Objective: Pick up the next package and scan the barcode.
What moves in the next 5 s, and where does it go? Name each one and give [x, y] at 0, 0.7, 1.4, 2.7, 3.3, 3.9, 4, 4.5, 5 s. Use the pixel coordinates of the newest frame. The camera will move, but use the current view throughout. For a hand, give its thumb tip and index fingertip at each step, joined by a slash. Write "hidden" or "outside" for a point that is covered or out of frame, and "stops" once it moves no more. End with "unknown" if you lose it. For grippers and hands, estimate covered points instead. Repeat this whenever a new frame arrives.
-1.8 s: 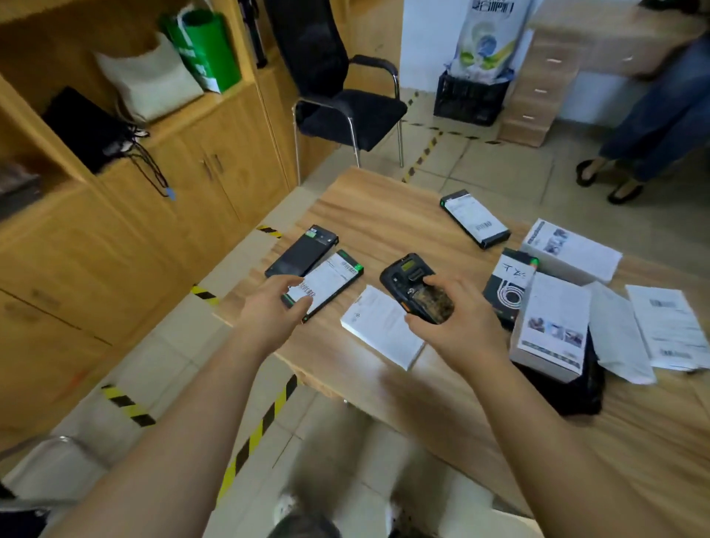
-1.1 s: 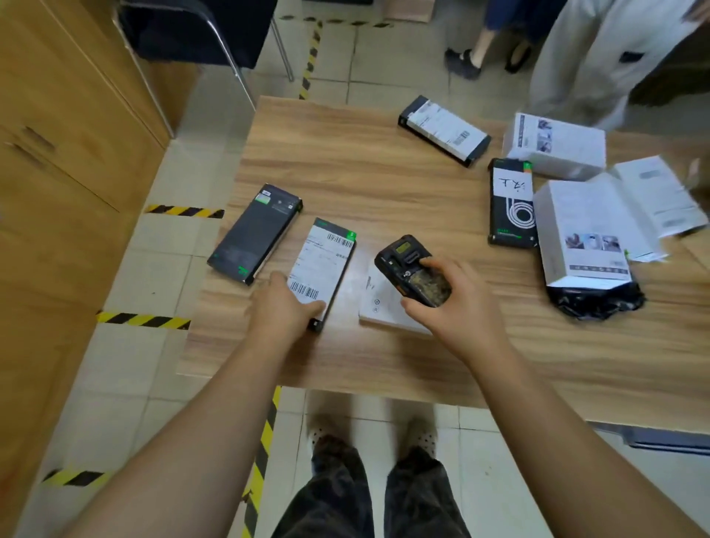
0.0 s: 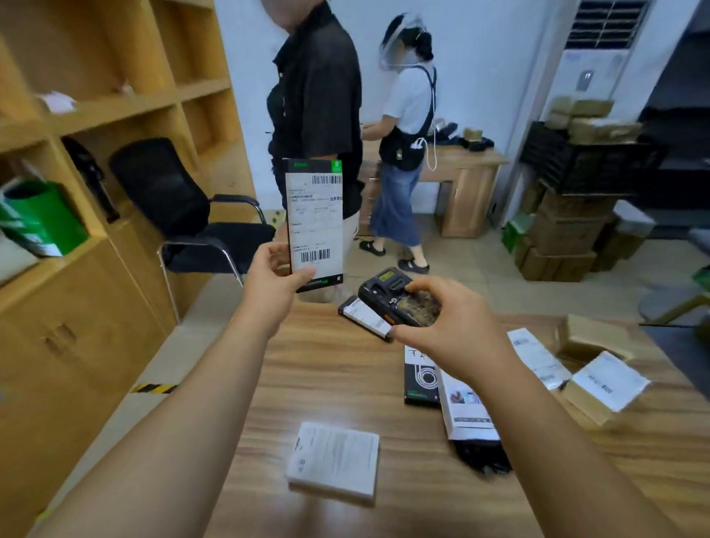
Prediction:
black handheld barcode scanner: [399, 300] [416, 274] [463, 280] hidden hidden hidden hidden hidden outside
slim black and green labeled package: [315, 224] [305, 219] [377, 242] hidden hidden hidden hidden outside outside
left hand: [312, 269]/[294, 249] [297, 251]/[283, 235] [373, 261]/[372, 251] unknown
right hand: [394, 331]/[402, 288] [408, 307]/[416, 263] [447, 306]/[473, 271] unknown

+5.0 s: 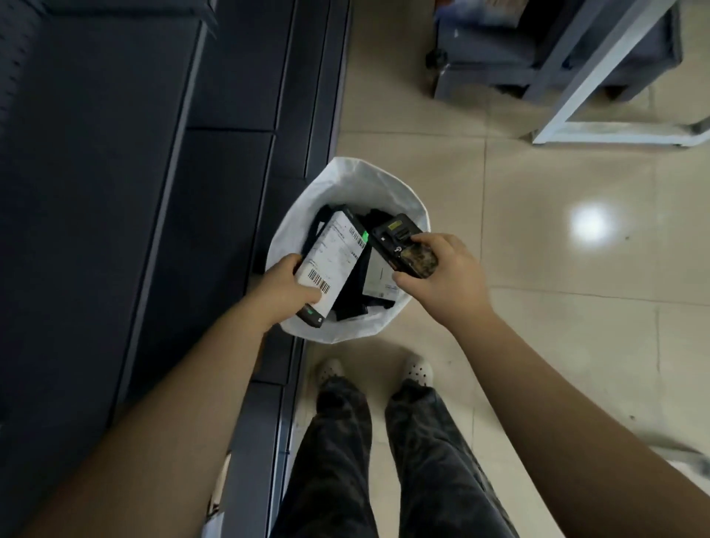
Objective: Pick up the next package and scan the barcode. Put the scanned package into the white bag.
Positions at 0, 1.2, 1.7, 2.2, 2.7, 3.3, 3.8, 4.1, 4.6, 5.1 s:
black handheld barcode scanner: [404, 247] [384, 267] [382, 269] [356, 172] hidden hidden hidden hidden hidden hidden
slim black and green labeled package: [331, 265] [334, 308] hidden hidden hidden hidden hidden hidden hidden hidden
left hand: [317, 295]/[313, 266] [329, 311]/[322, 301] [327, 295]/[325, 286] [265, 221]/[262, 184] unknown
right hand: [397, 277]/[411, 239] [377, 288]/[390, 258] [377, 294]/[388, 262] [346, 234]/[369, 153] unknown

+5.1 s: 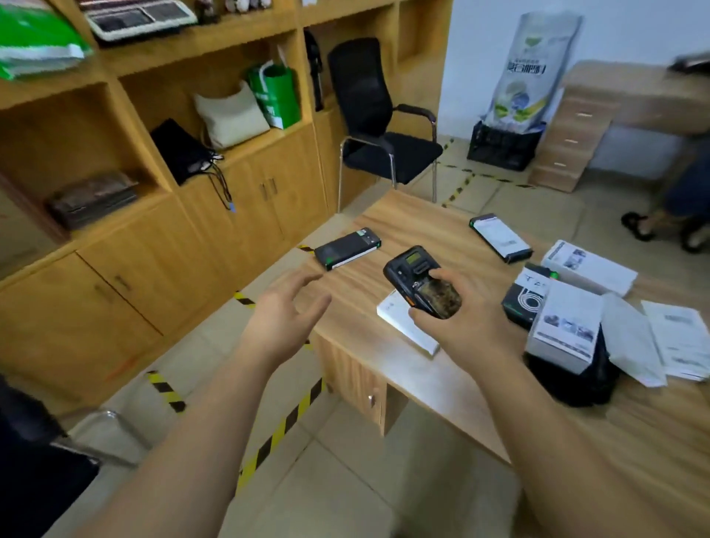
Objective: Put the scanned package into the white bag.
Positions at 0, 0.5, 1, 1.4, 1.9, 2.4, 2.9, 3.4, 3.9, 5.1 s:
black handheld barcode scanner: [423, 283] [401, 247] [407, 262] [420, 265] [454, 221] [460, 187] [472, 156] [527, 173] outside hidden
slim black and green labeled package: [347, 249] [349, 242] [370, 258] [379, 255] [411, 197] [423, 147] [408, 119] [458, 145] outside hidden
left hand: [328, 294]/[325, 276] [336, 248]/[333, 236] [354, 263]/[351, 252] [371, 256]/[369, 254] [389, 211]/[389, 206] [405, 167]/[402, 158] [394, 130]/[387, 131] [439, 160]/[444, 154] [667, 284]/[682, 278] unknown
right hand: [415, 311]/[429, 274] [389, 264]/[408, 243] [393, 274]/[415, 260] [406, 277]/[428, 263] [438, 236]/[462, 216] [446, 198]/[470, 177] [454, 175]/[482, 146] [498, 197]/[536, 167] outside unknown

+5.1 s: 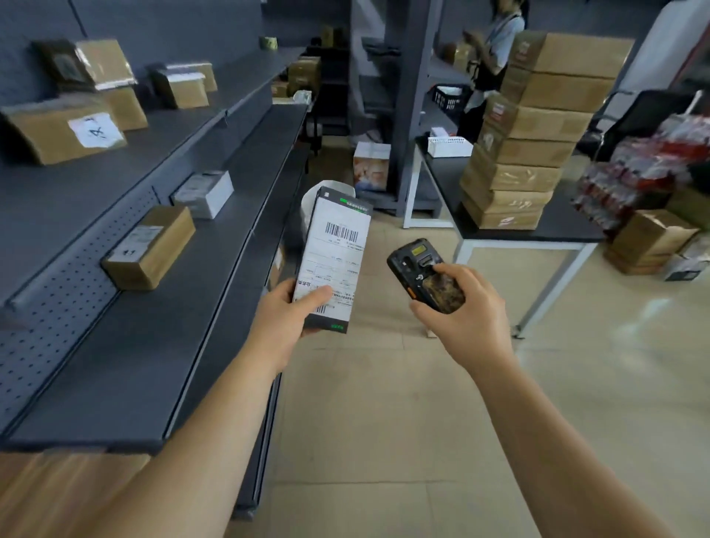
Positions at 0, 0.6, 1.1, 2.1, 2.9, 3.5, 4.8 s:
black handheld barcode scanner: [426, 276] [428, 174] [378, 137] [348, 169] [344, 189] [343, 187] [290, 101]
slim black and green labeled package: [332, 260] [374, 162] [334, 132] [322, 174] [328, 217] [329, 218] hidden
left hand: [327, 291]/[326, 282] [372, 180]/[369, 177] [332, 147]/[331, 144] [320, 181]/[318, 179] [333, 219]/[331, 220] [331, 215]/[331, 217] [286, 111]/[274, 111]
right hand: [414, 301]/[433, 266] [421, 187]/[433, 170] [373, 147]/[380, 135] [347, 173]/[349, 168] [342, 192]/[346, 189] [342, 191]/[344, 187] [297, 114]/[288, 99]

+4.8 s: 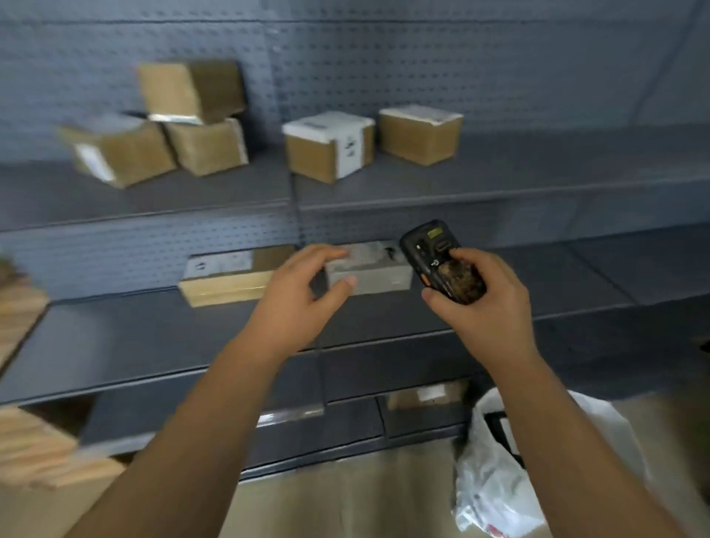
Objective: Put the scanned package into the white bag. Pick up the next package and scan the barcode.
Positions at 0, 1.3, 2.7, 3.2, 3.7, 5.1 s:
black handheld barcode scanner: [443, 263] outside outside outside outside outside
right hand: [426, 295]/[447, 256] outside outside outside outside outside

